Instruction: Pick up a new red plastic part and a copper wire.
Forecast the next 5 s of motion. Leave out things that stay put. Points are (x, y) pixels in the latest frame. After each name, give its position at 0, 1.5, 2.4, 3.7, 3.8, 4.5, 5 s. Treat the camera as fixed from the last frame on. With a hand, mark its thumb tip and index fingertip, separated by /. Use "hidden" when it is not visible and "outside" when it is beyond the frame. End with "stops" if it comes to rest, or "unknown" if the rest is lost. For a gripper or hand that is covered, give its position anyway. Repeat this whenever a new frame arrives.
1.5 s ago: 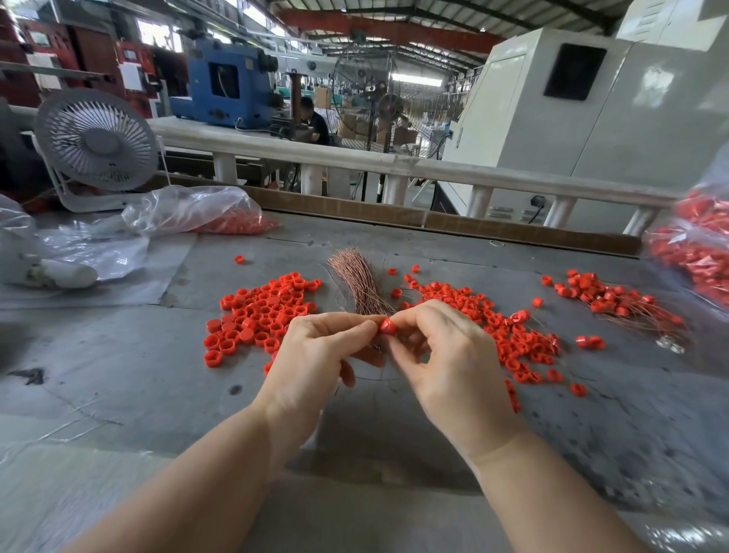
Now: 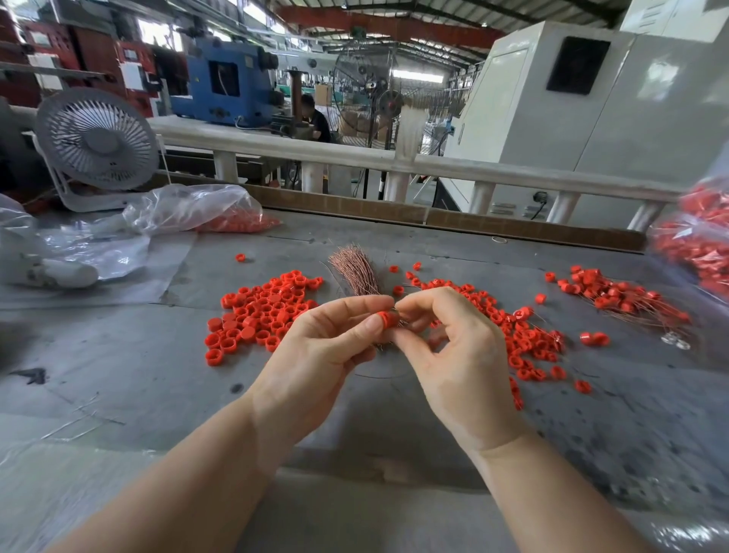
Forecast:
left hand: (384, 328)/(400, 306) (378, 324)/(384, 318) (380, 327)/(361, 311) (381, 341)/(360, 325) (385, 335)/(362, 320) (386, 312)/(383, 324) (383, 328)/(402, 328)
right hand: (384, 323)/(396, 310) (378, 321)/(380, 319) (386, 322)/(377, 323) (372, 338)/(358, 328) (372, 333)/(357, 323) (369, 332)/(368, 302) (381, 319)/(385, 314)

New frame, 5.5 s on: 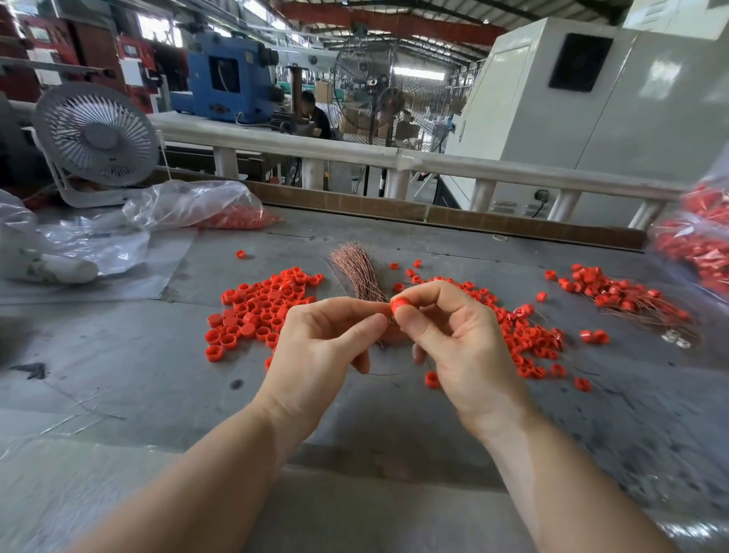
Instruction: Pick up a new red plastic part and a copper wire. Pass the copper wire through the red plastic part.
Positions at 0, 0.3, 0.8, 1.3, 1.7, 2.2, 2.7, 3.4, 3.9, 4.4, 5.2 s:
red plastic cap: (400, 306) (399, 309) (399, 308) (394, 322) (388, 317) (387, 317) (391, 318) (377, 315) (380, 321) (384, 313) (390, 300)
left hand: (383, 319)/(401, 312) (406, 323)/(404, 318) (403, 321)/(406, 322) (394, 321)/(406, 324) (392, 327)/(400, 310) (392, 329)/(400, 312) (413, 331)/(410, 314) (384, 323)/(397, 318) (382, 331)/(394, 319) (388, 311)/(401, 331) (399, 309)/(403, 322)
right hand: (392, 310)/(392, 307) (398, 313)/(395, 314) (395, 307)/(397, 310) (380, 322)/(383, 315) (397, 315)/(386, 303) (393, 318)/(383, 308) (391, 312)/(393, 310) (370, 325)/(363, 303) (364, 328)/(360, 309) (376, 326)/(368, 295) (392, 310)/(380, 292)

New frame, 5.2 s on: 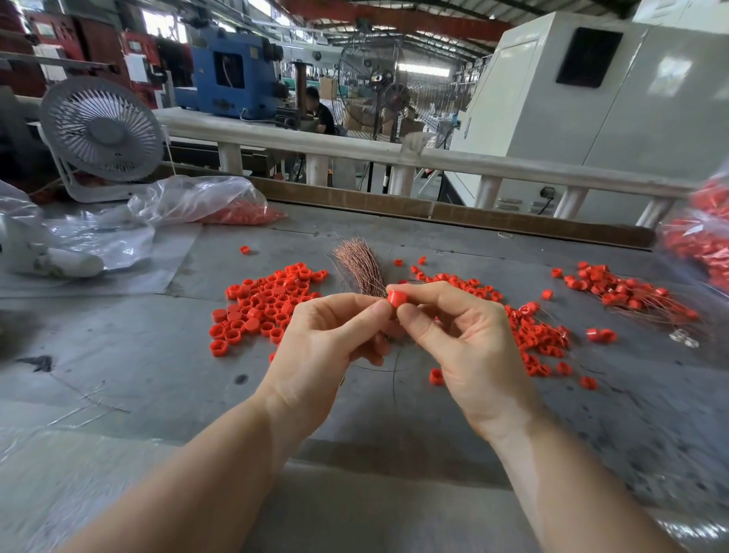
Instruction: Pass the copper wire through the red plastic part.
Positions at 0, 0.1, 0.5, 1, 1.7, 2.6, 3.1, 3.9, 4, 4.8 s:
red plastic cap: (396, 299) (397, 299) (394, 306) (396, 306) (396, 305) (391, 303) (393, 306) (389, 310) (389, 311) (395, 319)
left hand: (405, 308)/(409, 321) (394, 309)/(409, 320) (386, 308)/(403, 319) (394, 309)/(409, 316) (395, 318)/(405, 306) (396, 314)/(396, 292) (397, 316)/(401, 296) (390, 321)/(397, 302) (390, 322)/(396, 304) (388, 322)/(403, 311)
right hand: (398, 309)/(387, 290) (397, 307)/(385, 290) (390, 314)/(383, 286) (398, 309)/(383, 284) (397, 307)/(396, 290) (398, 310)/(393, 304) (403, 309)/(395, 308) (395, 313)/(393, 311) (392, 323)/(391, 313) (399, 324)/(398, 319)

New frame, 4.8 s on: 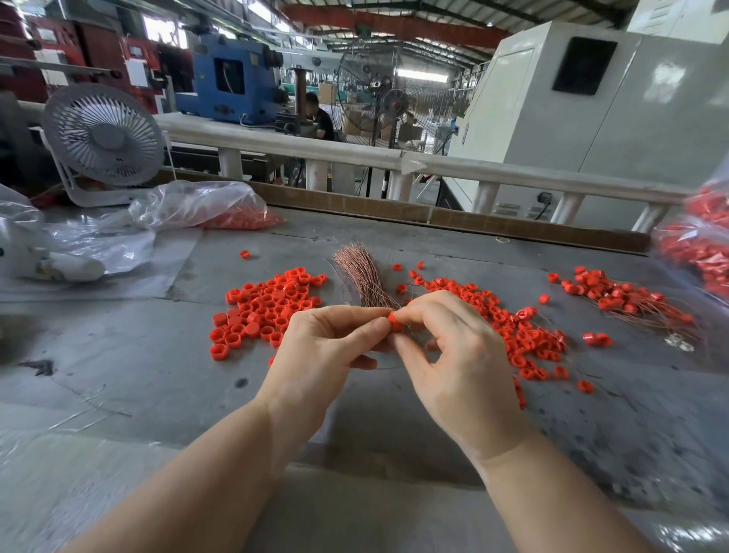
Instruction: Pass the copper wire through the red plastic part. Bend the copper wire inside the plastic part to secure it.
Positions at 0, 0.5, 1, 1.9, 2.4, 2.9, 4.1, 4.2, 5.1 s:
red plastic insert: hidden hidden hidden (419, 296) (424, 294) (398, 308) hidden hidden hidden
right hand: (397, 327)/(395, 321) (401, 316)/(393, 317) (403, 318)/(397, 324) (421, 297)/(412, 297) (427, 296)/(421, 296) (400, 308)/(394, 302) (394, 323)/(387, 323) stops

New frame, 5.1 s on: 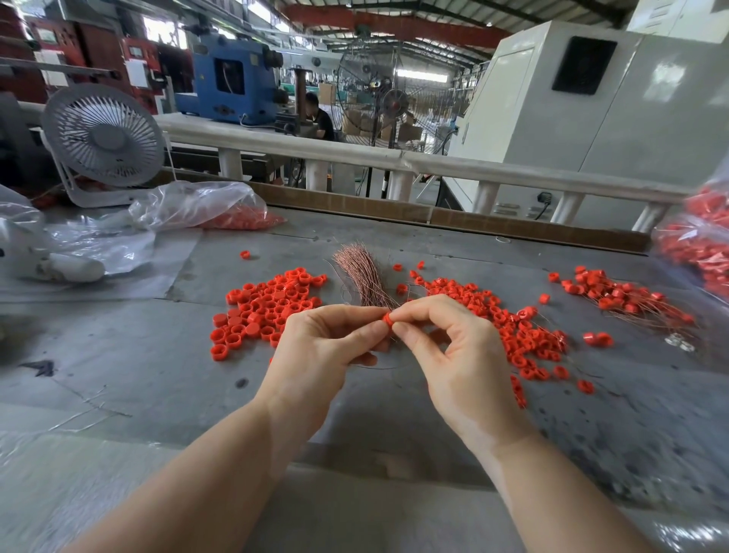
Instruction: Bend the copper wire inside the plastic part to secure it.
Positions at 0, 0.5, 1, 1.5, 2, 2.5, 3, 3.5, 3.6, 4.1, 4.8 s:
red plastic cap: (387, 319) (389, 317) (391, 318) (389, 318) (389, 315) (390, 316) (393, 326) (392, 330) (391, 332) (392, 327) (378, 350)
left hand: (388, 329)/(399, 314) (383, 324)/(398, 312) (389, 326)/(404, 313) (389, 331)/(401, 313) (388, 324)/(396, 305) (389, 325)/(396, 310) (392, 330)/(402, 323) (387, 329)/(401, 327) (388, 331)/(403, 330) (388, 326)/(405, 329) (373, 345)/(385, 330)
right hand: (395, 320)/(385, 319) (395, 318)/(389, 316) (396, 319)/(389, 317) (398, 317)/(388, 316) (396, 316)/(389, 312) (400, 317)/(387, 314) (394, 332)/(393, 325) (392, 336)/(392, 334) (390, 338)/(393, 337) (393, 334)/(398, 333) (382, 350)/(391, 355)

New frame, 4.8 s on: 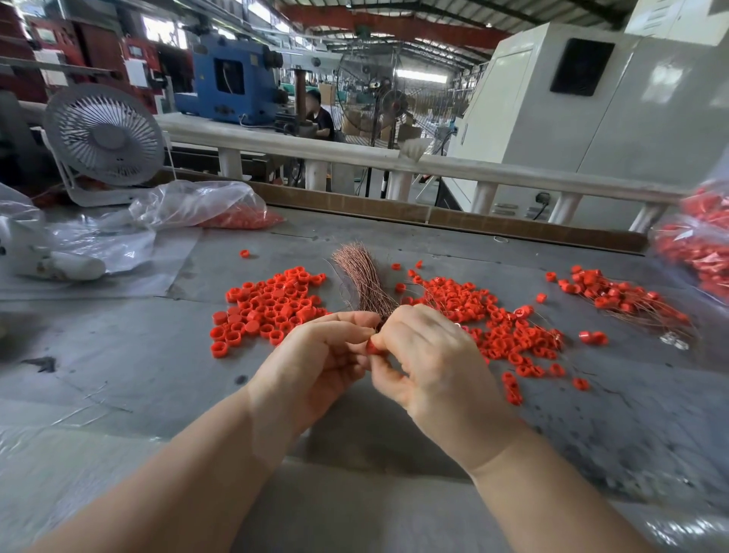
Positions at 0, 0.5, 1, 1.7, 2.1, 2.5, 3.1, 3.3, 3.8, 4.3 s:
red plastic cap: (374, 345) (381, 330) (376, 322) (379, 323) (380, 324) (382, 325) (384, 318) (388, 311) stops
left hand: (369, 341)/(381, 326) (381, 319)/(387, 323) (375, 316)/(379, 300) (382, 322)/(360, 312) (380, 322)/(353, 317) (376, 317)/(354, 313) (374, 302)/(381, 317) (379, 321)/(393, 315) (385, 322)/(385, 314) (388, 321)/(388, 311)
right hand: (377, 345)/(387, 350) (381, 330)/(387, 328) (389, 320)/(396, 293) (385, 314)/(369, 327) (382, 322)/(366, 325) (399, 317)/(396, 294) (383, 322)/(378, 309) (388, 316)/(384, 304) (388, 316)/(384, 295) (388, 314)/(385, 306)

